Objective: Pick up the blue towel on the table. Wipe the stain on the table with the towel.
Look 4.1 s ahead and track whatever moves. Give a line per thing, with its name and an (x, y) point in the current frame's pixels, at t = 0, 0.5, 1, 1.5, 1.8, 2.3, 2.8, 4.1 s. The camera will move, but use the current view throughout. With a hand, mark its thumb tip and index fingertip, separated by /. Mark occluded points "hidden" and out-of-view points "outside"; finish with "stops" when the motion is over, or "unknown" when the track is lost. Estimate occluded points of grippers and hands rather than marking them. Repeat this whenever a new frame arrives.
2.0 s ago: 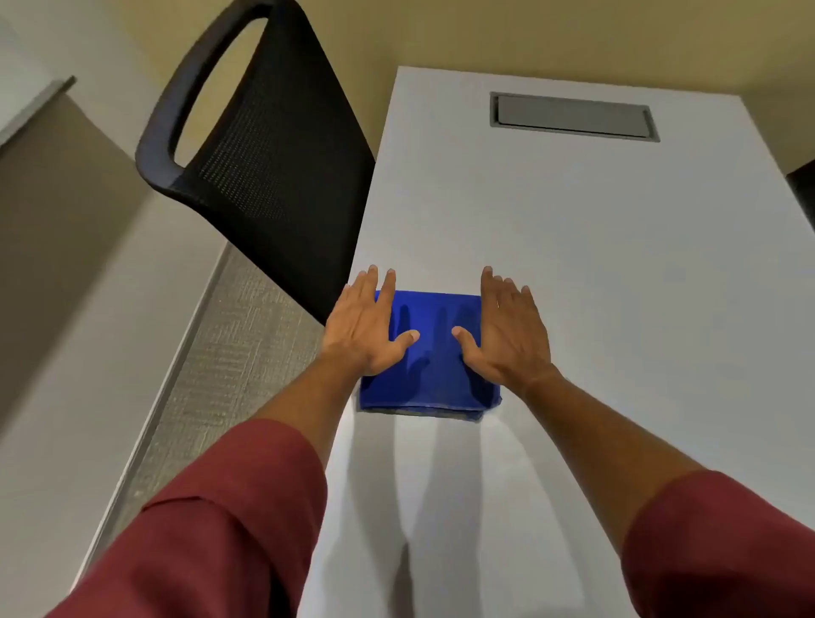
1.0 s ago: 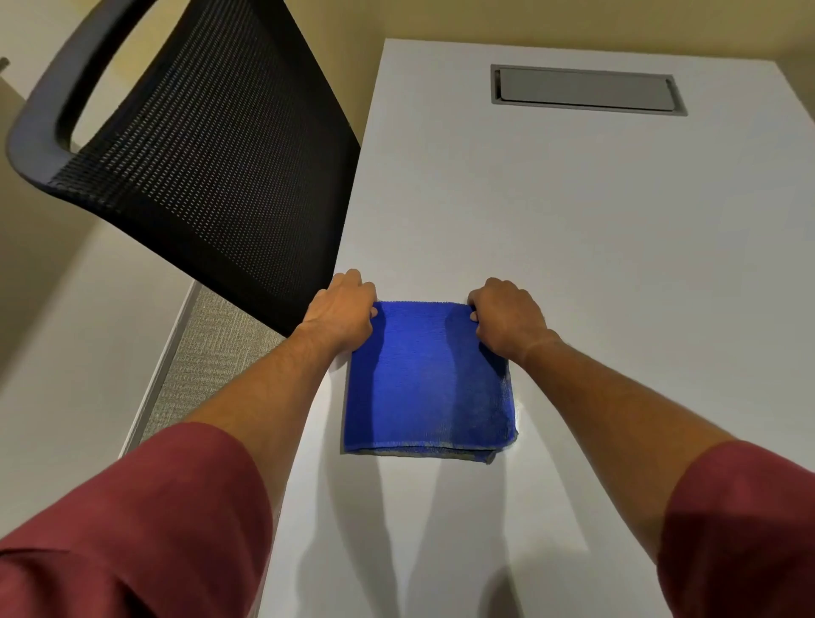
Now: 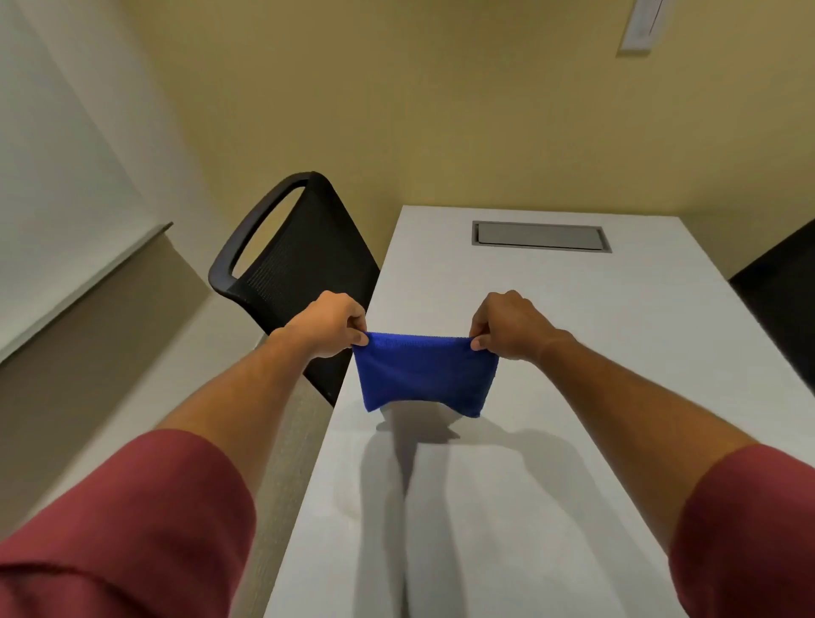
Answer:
blue towel: (425, 371) (489, 376) (690, 613) outside outside outside outside outside
left hand: (365, 339)/(365, 337) (398, 307)/(394, 306) (526, 437)/(518, 432) outside outside outside outside outside/(748, 581)
right hand: (475, 342)/(474, 341) (567, 310)/(563, 307) outside outside outside outside outside outside

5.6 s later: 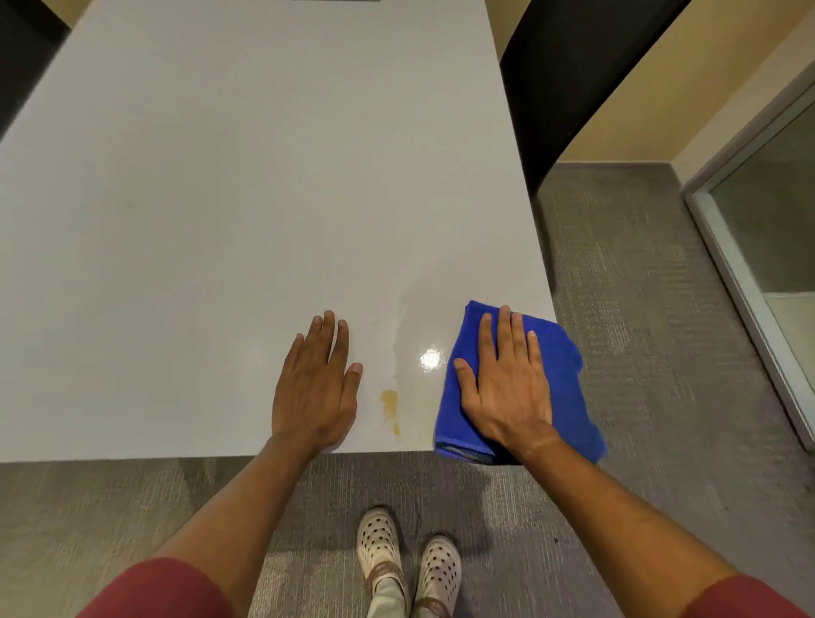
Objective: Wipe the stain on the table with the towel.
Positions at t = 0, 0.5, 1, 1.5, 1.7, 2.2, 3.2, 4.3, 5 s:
blue towel: (516, 382) (458, 394) (468, 413) (543, 421) (541, 421) (487, 426) (568, 437) (539, 433) (537, 377)
left hand: (352, 363)/(335, 319) (349, 374)/(336, 332) (347, 376)/(335, 334) (350, 378)/(337, 334) (351, 377)/(338, 334) (355, 386)/(340, 339) (361, 390)/(342, 342) (362, 392)/(341, 343) (395, 316)/(380, 270)
right hand: (462, 358)/(493, 315) (379, 392)/(396, 338) (401, 424)/(419, 373) (530, 412)/(550, 372) (529, 411)/(555, 374) (411, 450)/(432, 389) (514, 446)/(535, 389) (527, 427)/(551, 380) (530, 319)/(557, 290)

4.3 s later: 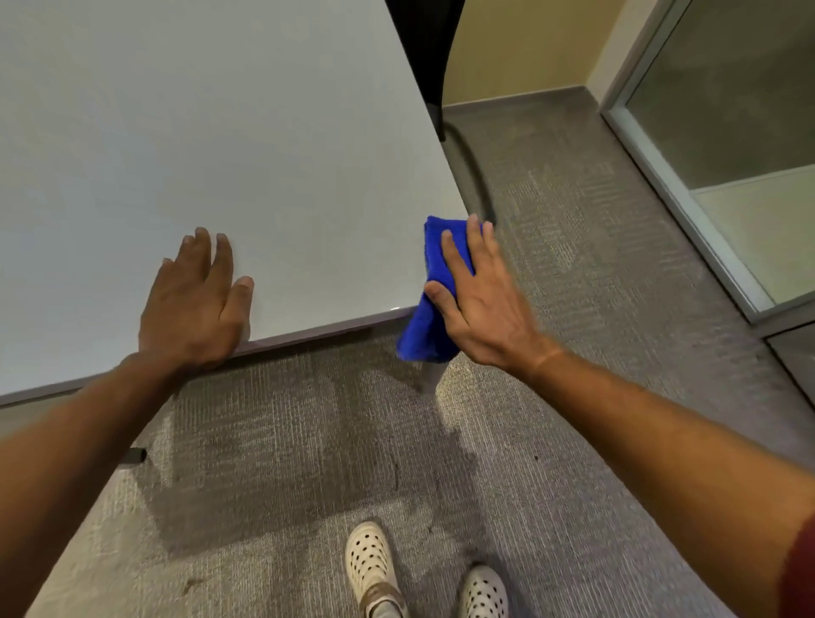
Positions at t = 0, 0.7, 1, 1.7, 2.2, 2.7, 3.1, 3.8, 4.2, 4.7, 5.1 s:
blue towel: (448, 288) (445, 244) (432, 200) (416, 192) (410, 155) (412, 152) (415, 162) (408, 147) (414, 167) (412, 159) (405, 130)
left hand: (242, 278)/(217, 239) (274, 200)/(253, 162) (287, 182)/(265, 144) (299, 163)/(274, 131) stops
right hand: (430, 279)/(453, 232) (424, 180)/(449, 150) (408, 146)/(433, 119) (395, 156)/(419, 125) (407, 138)/(432, 111) (406, 140)/(433, 116) (406, 150)/(440, 131) (398, 128)/(433, 111) (405, 153)/(442, 137) (402, 148)/(440, 134) (394, 120)/(432, 104)

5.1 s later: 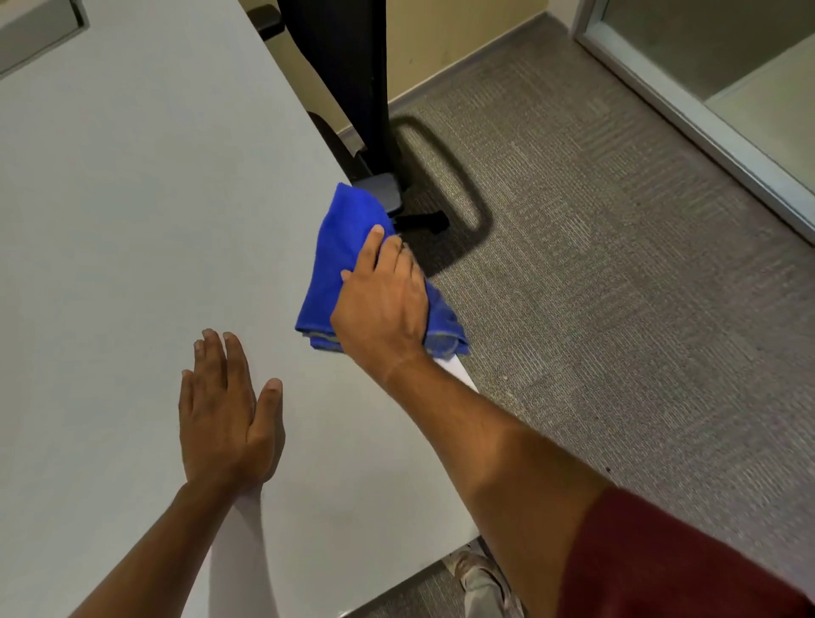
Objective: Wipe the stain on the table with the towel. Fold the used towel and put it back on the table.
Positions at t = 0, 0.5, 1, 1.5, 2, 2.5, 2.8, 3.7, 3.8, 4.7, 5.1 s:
blue towel: (369, 278) (345, 234) (434, 387) (478, 463) (355, 451) (419, 514) (436, 463) (348, 514) (353, 508) (355, 516) (266, 589)
left hand: (269, 383)/(228, 338) (270, 381)/(228, 336) (266, 384)/(222, 342) (249, 488)/(198, 443) (235, 534)/(186, 479) (216, 588)/(157, 532) (222, 581)/(168, 521) (267, 505)/(220, 444) (265, 486)/(225, 429) (227, 477)/(217, 482) (48, 604)/(42, 590)
right hand: (352, 274)/(390, 232) (328, 230)/(361, 185) (417, 379)/(449, 328) (464, 473)/(497, 409) (291, 487)/(305, 408) (383, 578)/(392, 483) (384, 466)/(422, 389) (328, 479)/(344, 393) (343, 441)/(355, 379) (369, 423)/(375, 397) (320, 447)/(309, 443)

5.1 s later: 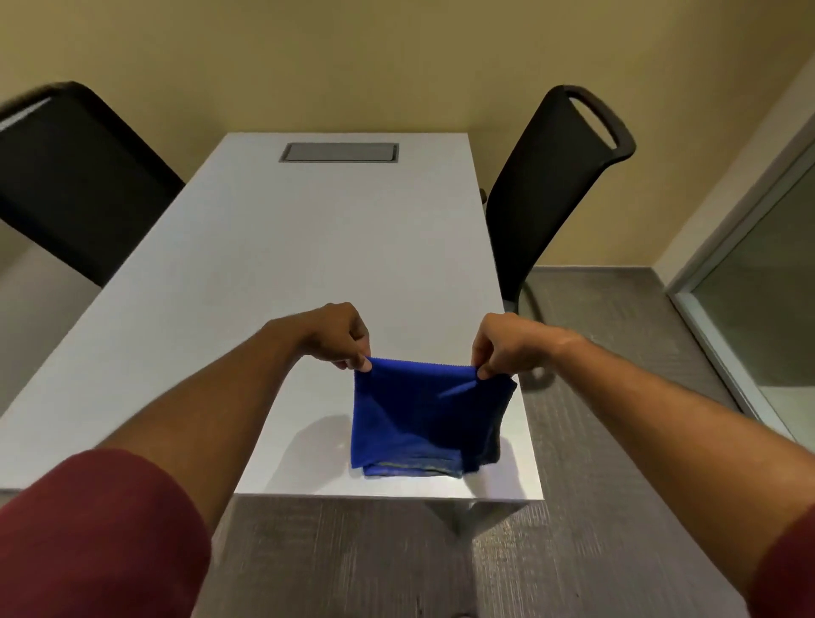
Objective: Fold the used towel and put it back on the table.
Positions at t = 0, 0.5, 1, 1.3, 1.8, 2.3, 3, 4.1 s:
blue towel: (428, 415) (382, 332) (242, 311) (87, 330) outside (56, 269) (95, 256) (171, 277)
left hand: (361, 365)/(352, 362) (287, 291)/(284, 295) (80, 263)/(73, 268) outside outside outside (40, 234)/(33, 234) (137, 287)/(142, 279)
right hand: (483, 371)/(474, 371) (444, 269)/(428, 269) (308, 221)/(294, 221) (159, 223)/(154, 218) (46, 234)/(43, 230) (108, 222)/(107, 224) (144, 224)/(143, 224) (183, 279)/(185, 283)

